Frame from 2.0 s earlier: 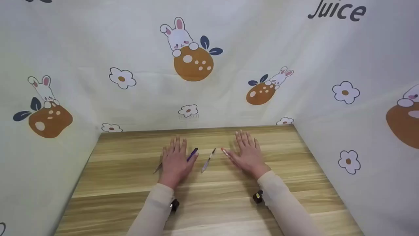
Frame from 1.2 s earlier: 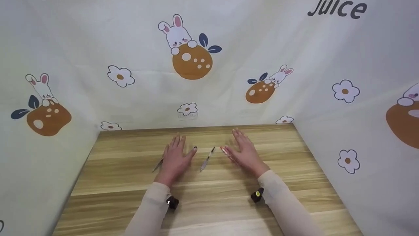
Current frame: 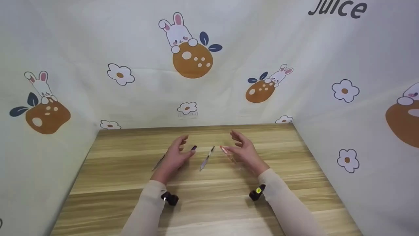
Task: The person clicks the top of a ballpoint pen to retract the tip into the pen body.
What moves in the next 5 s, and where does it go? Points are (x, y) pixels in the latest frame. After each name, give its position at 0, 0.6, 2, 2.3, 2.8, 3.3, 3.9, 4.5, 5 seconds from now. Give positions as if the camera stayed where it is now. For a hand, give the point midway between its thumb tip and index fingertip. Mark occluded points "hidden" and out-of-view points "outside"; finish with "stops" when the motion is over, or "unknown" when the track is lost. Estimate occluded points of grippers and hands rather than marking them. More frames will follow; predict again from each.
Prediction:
left hand: (189, 145) (185, 146) (173, 149) (171, 150) (166, 153) (163, 154) (160, 158) (157, 161) (159, 161)
right hand: (226, 140) (223, 140) (206, 141) (201, 141) (193, 143) (188, 143) (180, 144) (175, 146) (174, 146)

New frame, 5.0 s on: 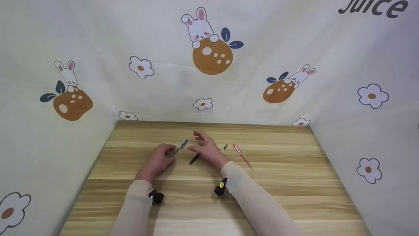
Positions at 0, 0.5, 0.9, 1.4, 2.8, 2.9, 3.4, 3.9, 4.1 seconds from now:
clear pen with light blue clip: (177, 150) (178, 150) (178, 150) (179, 150) (204, 144) (205, 144) (213, 145) (217, 145) (218, 146)
left hand: (172, 155) (173, 155) (174, 155) (174, 155) (197, 152) (200, 153) (208, 153) (213, 154) (214, 154)
right hand: (188, 141) (189, 141) (190, 141) (191, 141) (206, 137) (207, 136) (214, 136) (218, 136) (218, 137)

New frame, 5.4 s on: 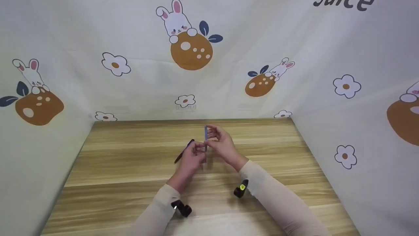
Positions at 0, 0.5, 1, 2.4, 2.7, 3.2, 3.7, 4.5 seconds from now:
clear pen with light blue clip: (206, 143) (207, 142) (208, 143) (203, 143) (199, 141) (193, 140) (186, 139) (177, 140)
left hand: (203, 153) (204, 152) (205, 152) (200, 151) (196, 151) (189, 150) (181, 149) (172, 148)
right hand: (203, 135) (203, 135) (204, 136) (201, 135) (197, 134) (191, 134) (185, 134) (177, 133)

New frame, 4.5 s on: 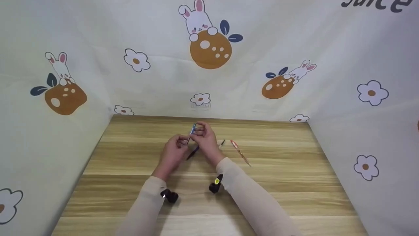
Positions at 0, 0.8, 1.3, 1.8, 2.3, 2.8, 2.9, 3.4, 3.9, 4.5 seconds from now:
clear pen with light blue clip: (190, 137) (180, 139) stops
left hand: (185, 145) (174, 145) (171, 144) (171, 146) (171, 147) (170, 146) (170, 146) (173, 144) (182, 144) (191, 149)
right hand: (191, 131) (187, 132) (189, 133) (191, 133) (191, 134) (193, 133) (193, 134) (198, 135) (206, 136) (213, 138)

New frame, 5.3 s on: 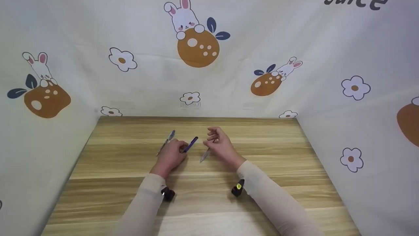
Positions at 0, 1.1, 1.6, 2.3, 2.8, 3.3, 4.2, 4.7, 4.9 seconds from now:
purple pen with black ends: (187, 148) (190, 147) (194, 143) (201, 142) (202, 142) (203, 142) (210, 145) stops
left hand: (184, 153) (186, 152) (191, 149) (196, 148) (198, 149) (199, 149) (208, 152) stops

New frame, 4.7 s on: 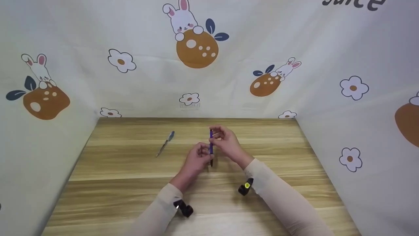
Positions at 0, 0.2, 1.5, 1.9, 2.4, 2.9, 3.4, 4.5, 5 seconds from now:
purple pen with black ends: (211, 147) (212, 147) (211, 146) (207, 145) (201, 144) (195, 142) (191, 143) (182, 144) (182, 144)
left hand: (210, 154) (210, 154) (208, 153) (204, 152) (198, 151) (191, 150) (187, 149) (179, 148) (178, 149)
right hand: (207, 136) (207, 136) (207, 135) (205, 134) (201, 134) (196, 134) (193, 134) (194, 135) (196, 139)

